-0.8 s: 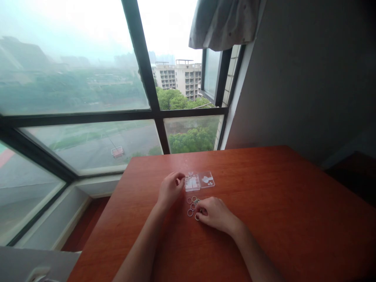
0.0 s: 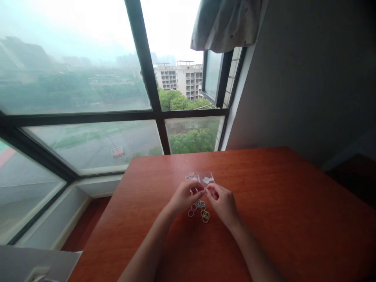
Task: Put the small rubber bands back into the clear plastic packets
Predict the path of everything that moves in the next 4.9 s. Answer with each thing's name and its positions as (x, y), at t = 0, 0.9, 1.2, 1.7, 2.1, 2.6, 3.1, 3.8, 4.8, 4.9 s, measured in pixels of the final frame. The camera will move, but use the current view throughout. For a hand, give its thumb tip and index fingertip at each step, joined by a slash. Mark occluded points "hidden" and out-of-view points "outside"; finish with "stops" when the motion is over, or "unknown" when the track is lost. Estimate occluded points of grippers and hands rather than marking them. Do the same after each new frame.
light blue rubber band: (203, 205) (203, 205) (203, 205) (203, 205) (202, 200) (204, 191) (203, 191) (189, 181) hidden hidden
left hand: (204, 192)/(205, 194) (185, 178)/(186, 179) (186, 178)/(187, 180) (186, 179)/(187, 180) (188, 181)/(190, 181) (203, 192)/(202, 193) (198, 192)/(200, 193) (185, 183)/(186, 184) stops
right hand: (207, 190)/(207, 192) (207, 193)/(206, 195) (206, 202)/(205, 202) (206, 204)/(204, 204) (205, 199)/(204, 202) (205, 192)/(206, 195) (206, 193)/(205, 195) (207, 195)/(205, 197) (206, 206)/(202, 206) (206, 205)/(203, 206)

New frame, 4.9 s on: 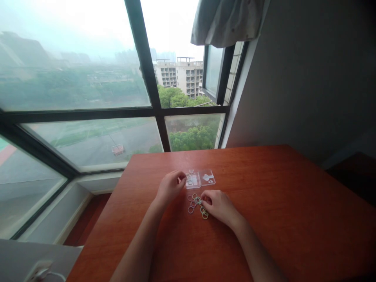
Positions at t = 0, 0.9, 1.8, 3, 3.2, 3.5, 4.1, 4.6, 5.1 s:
light blue rubber band: (201, 201) (203, 186) (189, 180) hidden hidden hidden hidden hidden hidden
light blue rubber band: hidden hidden (199, 200) (199, 200) (199, 200) (200, 200) (199, 200) (200, 195) (202, 187)
left hand: (184, 180)/(186, 181) (201, 189)/(201, 191) (185, 180)/(186, 181) (185, 181)/(187, 182) (186, 181)/(188, 182) (186, 181)/(188, 182) (187, 182)/(189, 183) (191, 182)/(192, 184) (199, 189)/(200, 190)
right hand: (205, 202)/(202, 203) (205, 190)/(204, 192) (206, 191)/(205, 194) (202, 199)/(202, 200) (203, 198)/(202, 201) (203, 199)/(203, 201) (202, 198)/(201, 201) (202, 195)/(202, 197) (206, 188)/(205, 190)

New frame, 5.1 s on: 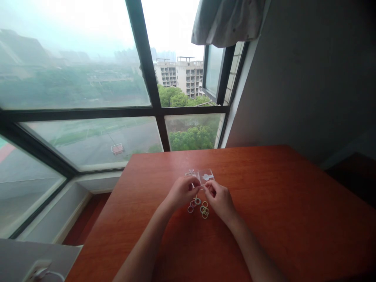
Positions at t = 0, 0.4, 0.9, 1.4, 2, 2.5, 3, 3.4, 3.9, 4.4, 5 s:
light blue rubber band: (202, 186) (189, 177) hidden hidden hidden hidden hidden hidden hidden hidden hidden
light blue rubber band: (198, 201) (198, 201) (198, 202) (199, 198) (202, 186) (189, 178) hidden hidden hidden hidden hidden
pale blue rubber band: hidden hidden hidden hidden (199, 203) (199, 203) (199, 203) (202, 198) (202, 196) (203, 187) (202, 187)
left hand: (199, 188)/(200, 190) (185, 179)/(186, 181) (185, 179)/(186, 180) (186, 181)/(188, 181) (199, 188)/(200, 190) (185, 179)/(186, 180) (186, 179)/(187, 178) (186, 180)/(188, 180) (191, 182)/(193, 181) (200, 190)/(203, 190) (199, 188)/(201, 191)
right hand: (205, 188)/(205, 190) (201, 197)/(201, 196) (200, 202)/(198, 200) (201, 199)/(199, 200) (204, 188)/(204, 190) (205, 190)/(204, 191) (201, 201)/(207, 200) (204, 197)/(203, 197) (204, 195)/(204, 197) (205, 189)/(204, 190) (204, 190)/(203, 192)

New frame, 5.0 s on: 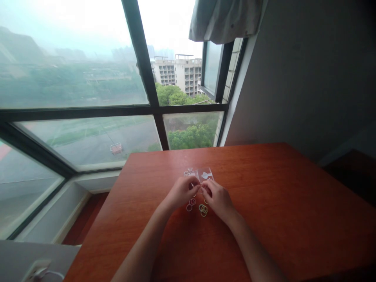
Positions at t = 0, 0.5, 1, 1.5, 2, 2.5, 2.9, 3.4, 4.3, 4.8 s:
pale blue rubber band: (200, 186) (200, 186) (188, 178) hidden hidden hidden hidden hidden hidden hidden
yellow rubber band: (204, 209) (204, 209) (204, 209) (203, 209) (203, 189) (202, 186) (191, 179) (188, 178) hidden hidden
yellow rubber band: hidden hidden hidden hidden (201, 208) (201, 208) (201, 208) (202, 208) (200, 195) (201, 187)
left hand: (198, 187)/(199, 189) (197, 189)/(199, 191) (185, 179)/(185, 181) (184, 180)/(185, 181) (196, 184)/(196, 185) (202, 187)/(201, 189) (190, 179)/(189, 182) (187, 178)/(186, 181) (190, 181)/(191, 182) (198, 190)/(200, 192)
right hand: (203, 189)/(202, 190) (204, 189)/(202, 190) (203, 204)/(201, 205) (203, 205)/(202, 206) (204, 187)/(204, 190) (205, 185)/(205, 188) (203, 195)/(201, 196) (203, 206)/(200, 206) (203, 193)/(202, 195) (203, 190)/(203, 190)

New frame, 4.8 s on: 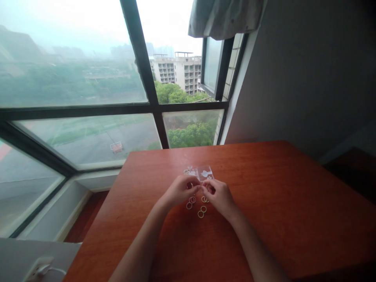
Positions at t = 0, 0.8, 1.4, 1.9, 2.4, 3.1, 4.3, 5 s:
yellow rubber band: (201, 185) (190, 181) (188, 180) hidden hidden hidden hidden hidden
yellow rubber band: (207, 199) (207, 199) (207, 199) (207, 199) (207, 199) (200, 198) (192, 177) (190, 173)
left hand: (198, 188)/(200, 191) (189, 181)/(189, 184) (184, 180)/(184, 182) (185, 177)/(186, 178) (184, 175)/(185, 177) (186, 176)/(186, 178) (192, 179)/(194, 181) (188, 173)/(189, 172)
right hand: (203, 188)/(203, 189) (204, 188)/(202, 189) (205, 187)/(204, 189) (206, 187)/(205, 189) (207, 199)/(205, 198) (202, 197)/(202, 198) (204, 186)/(204, 188) (205, 197)/(205, 197)

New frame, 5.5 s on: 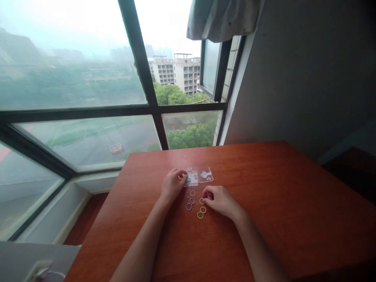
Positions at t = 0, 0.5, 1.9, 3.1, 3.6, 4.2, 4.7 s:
yellow rubber band: (201, 201) (202, 202) (202, 191) (188, 175) hidden hidden hidden
yellow rubber band: (203, 210) (203, 210) (203, 210) (203, 210) (205, 210) (204, 197) (201, 185)
left hand: (186, 176)/(187, 176) (184, 178)/(185, 178) (196, 182)/(197, 183) (187, 174)/(187, 175) (184, 175)/(186, 176) (191, 180)/(193, 181) (199, 187)/(201, 189)
right hand: (205, 200)/(204, 199) (204, 201)/(205, 200) (205, 190)/(204, 191) (204, 197)/(204, 199) (207, 210)/(206, 206) (206, 195)/(206, 197) (205, 187)/(207, 190)

